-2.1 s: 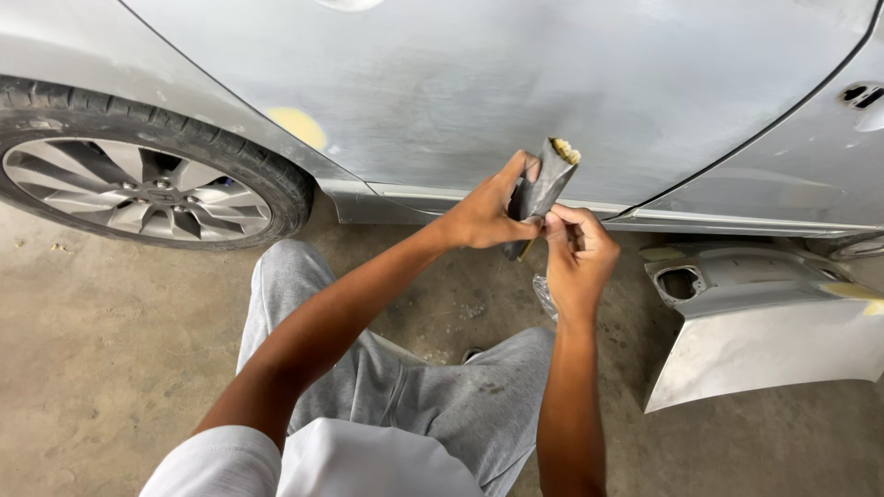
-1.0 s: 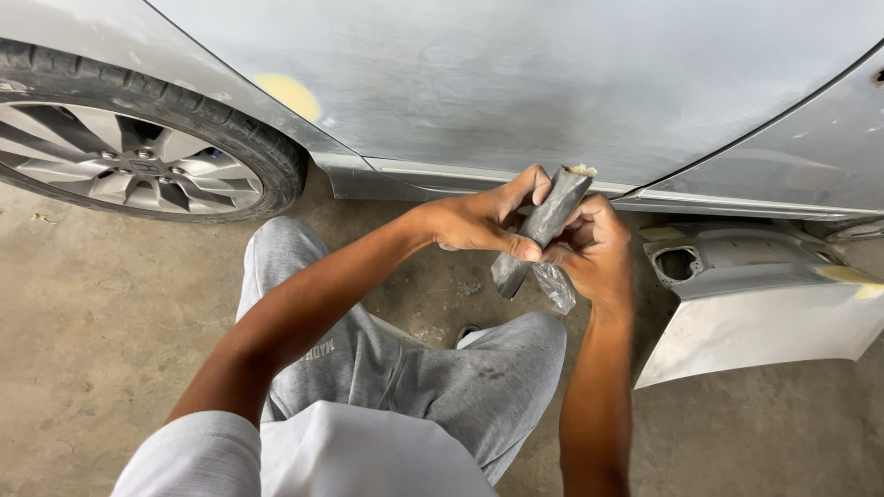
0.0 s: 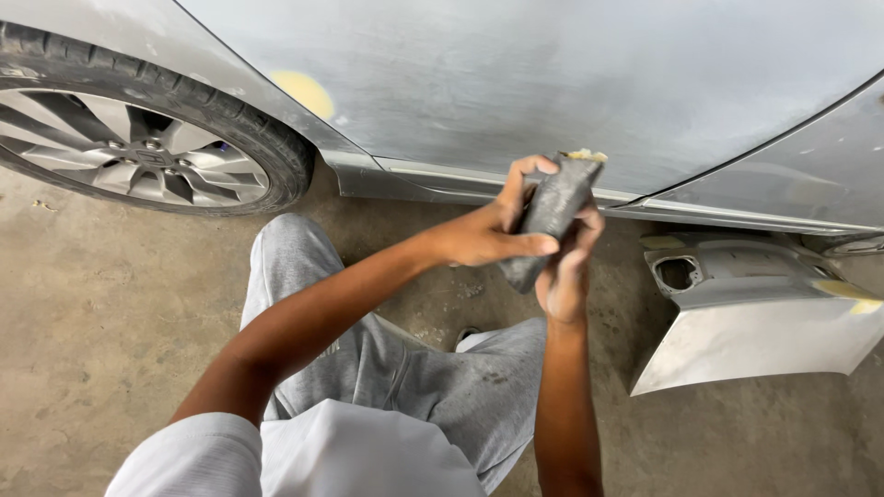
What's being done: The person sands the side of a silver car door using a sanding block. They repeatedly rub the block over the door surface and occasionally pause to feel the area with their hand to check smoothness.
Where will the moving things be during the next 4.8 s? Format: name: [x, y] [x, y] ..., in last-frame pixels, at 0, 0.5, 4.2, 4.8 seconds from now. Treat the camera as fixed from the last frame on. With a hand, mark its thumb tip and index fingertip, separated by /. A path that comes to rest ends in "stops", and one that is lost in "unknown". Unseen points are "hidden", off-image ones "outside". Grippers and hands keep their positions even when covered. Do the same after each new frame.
gray sandpaper-wrapped sanding block: [551, 218] [557, 206] outside outside
left hand: [552, 248]/[552, 166] [548, 250]/[569, 218] [422, 0]/outside outside
right hand: [579, 264]/[572, 204] [572, 242]/[551, 191] [478, 37]/outside [553, 6]/outside

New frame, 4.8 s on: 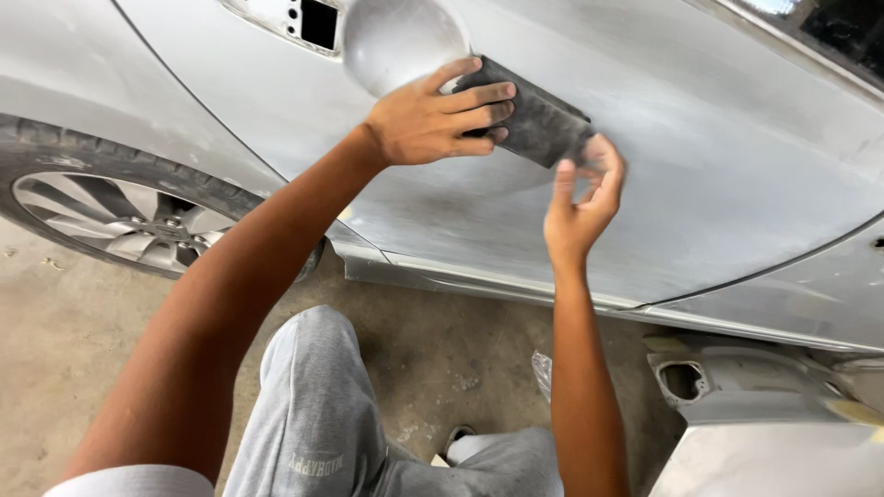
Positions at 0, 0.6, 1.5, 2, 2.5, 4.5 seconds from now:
gray sandpaper-wrapped sanding block: [522, 113] [518, 114] [594, 154] [671, 153] [680, 141] hidden
left hand: [480, 133]/[487, 135] [483, 139]/[478, 139] [565, 181]/[633, 168] [620, 158]/[693, 155] [636, 145]/[715, 145] unknown
right hand: [561, 160]/[598, 136] [583, 153]/[568, 127] [461, 377]/[467, 359] [440, 379]/[442, 361] [442, 384]/[446, 365] [455, 403]/[457, 385]

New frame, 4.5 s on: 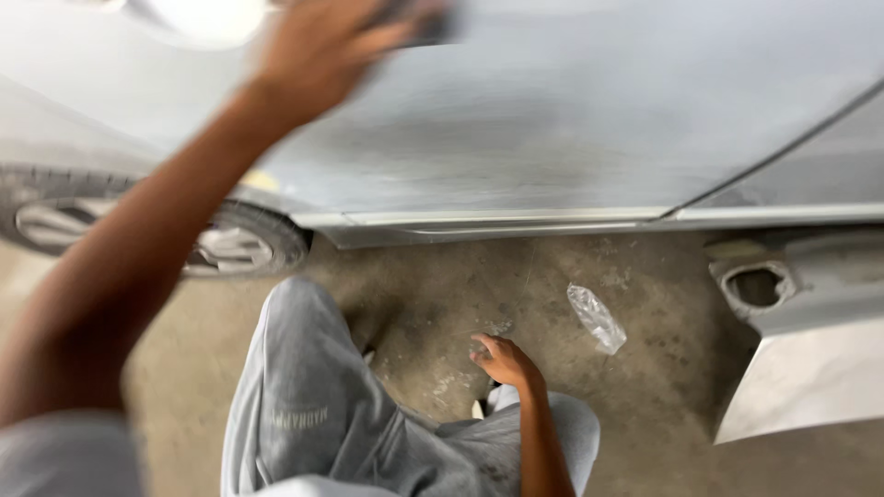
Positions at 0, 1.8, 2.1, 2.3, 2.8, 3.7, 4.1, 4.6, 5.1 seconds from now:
gray sandpaper-wrapped sanding block: hidden [796, 15] [325, 19] [567, 22] outside [606, 50] [581, 44] [615, 156] [493, 299]
right hand: [469, 352]/[473, 333] [463, 341]/[468, 322] [461, 348]/[465, 328] [454, 342]/[455, 322] [458, 342]/[460, 322] [455, 330]/[456, 312] [462, 335]/[465, 316] [464, 321]/[468, 303] [521, 299]/[493, 284]

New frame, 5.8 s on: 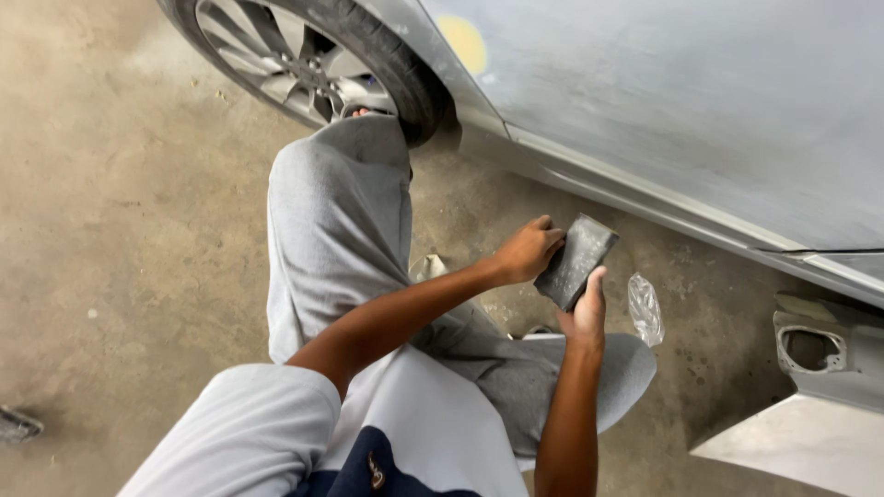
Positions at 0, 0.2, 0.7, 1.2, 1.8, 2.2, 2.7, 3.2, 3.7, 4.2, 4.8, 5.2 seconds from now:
gray sandpaper-wrapped sanding block: [576, 261] [563, 261] [537, 243] [556, 257] [734, 246] [726, 18] [801, 43] [788, 16] [718, 33] [697, 65] [645, 131] [641, 130]
left hand: [560, 243]/[561, 240] [544, 246]/[550, 242] [522, 235]/[521, 235] [536, 244]/[525, 247] [546, 226]/[553, 211] [520, 218]/[528, 194] [515, 254]/[535, 230] [509, 250]/[531, 243] [533, 249]/[553, 232] [562, 166]/[557, 157] [581, 60]/[590, 39] [570, 64]/[579, 48]
right hand: [606, 265]/[574, 244] [585, 260]/[569, 237] [555, 236]/[551, 214] [572, 254]/[562, 229] [733, 247]/[772, 248] [715, 51]/[804, 4] [815, 87]/[881, 54] [794, 84]/[841, 45] [708, 65]/[786, 24] [692, 85]/[715, 67] [625, 126]/[637, 94] [633, 121]/[626, 99]

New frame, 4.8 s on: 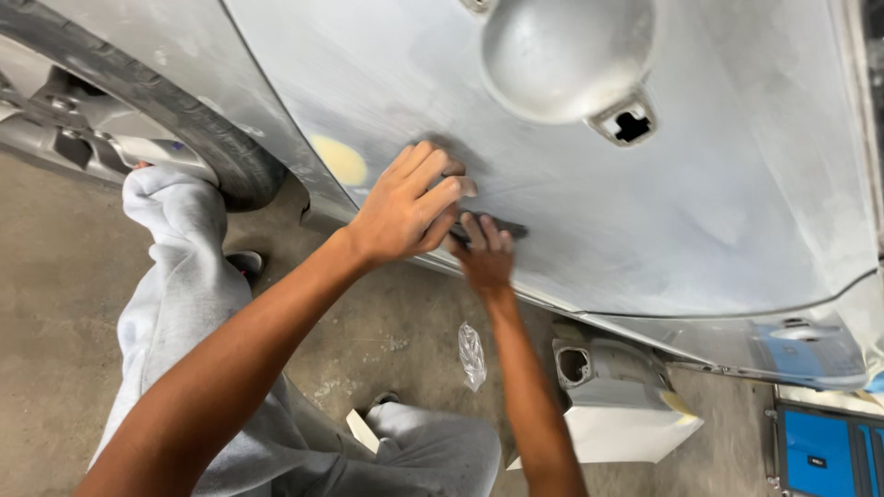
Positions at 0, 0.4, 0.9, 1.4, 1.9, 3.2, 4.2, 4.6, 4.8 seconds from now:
gray sandpaper-wrapped sanding block: [481, 229] [481, 233] [617, 287] [537, 137] [577, 144] [725, 272] [407, 335] [394, 330] [402, 324]
left hand: [454, 199]/[467, 189] [444, 202]/[458, 196] [449, 236]/[460, 232] [434, 248]/[453, 243] [434, 258]/[455, 253] [451, 322]/[465, 312] [618, 226]/[677, 173] [591, 220]/[664, 180] [558, 198]/[634, 161]
right hand: [463, 220]/[474, 196] [472, 222]/[470, 206] [619, 278]/[657, 284] [507, 166]/[549, 144] [548, 178]/[605, 160] [734, 269]/[779, 273] [392, 337]/[412, 307] [382, 331]/[399, 296] [389, 326]/[409, 292]

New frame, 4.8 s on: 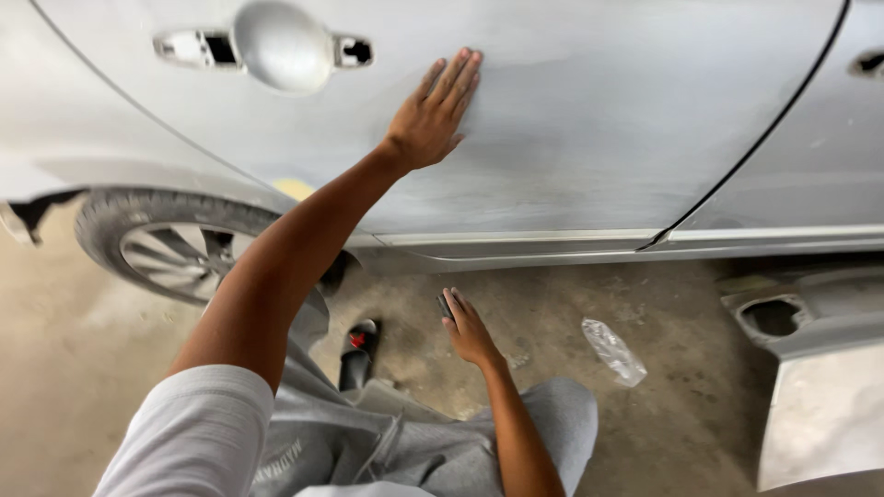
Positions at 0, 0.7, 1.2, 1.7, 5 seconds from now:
left hand: [469, 133]/[483, 66] [580, 122]/[618, 59] [620, 163]/[645, 136] [515, 136]/[555, 82] [527, 193]/[561, 160]
right hand: [438, 313]/[442, 279] [435, 310]/[437, 280] [435, 313]/[436, 281] [450, 315]/[455, 283] [450, 328]/[451, 301]

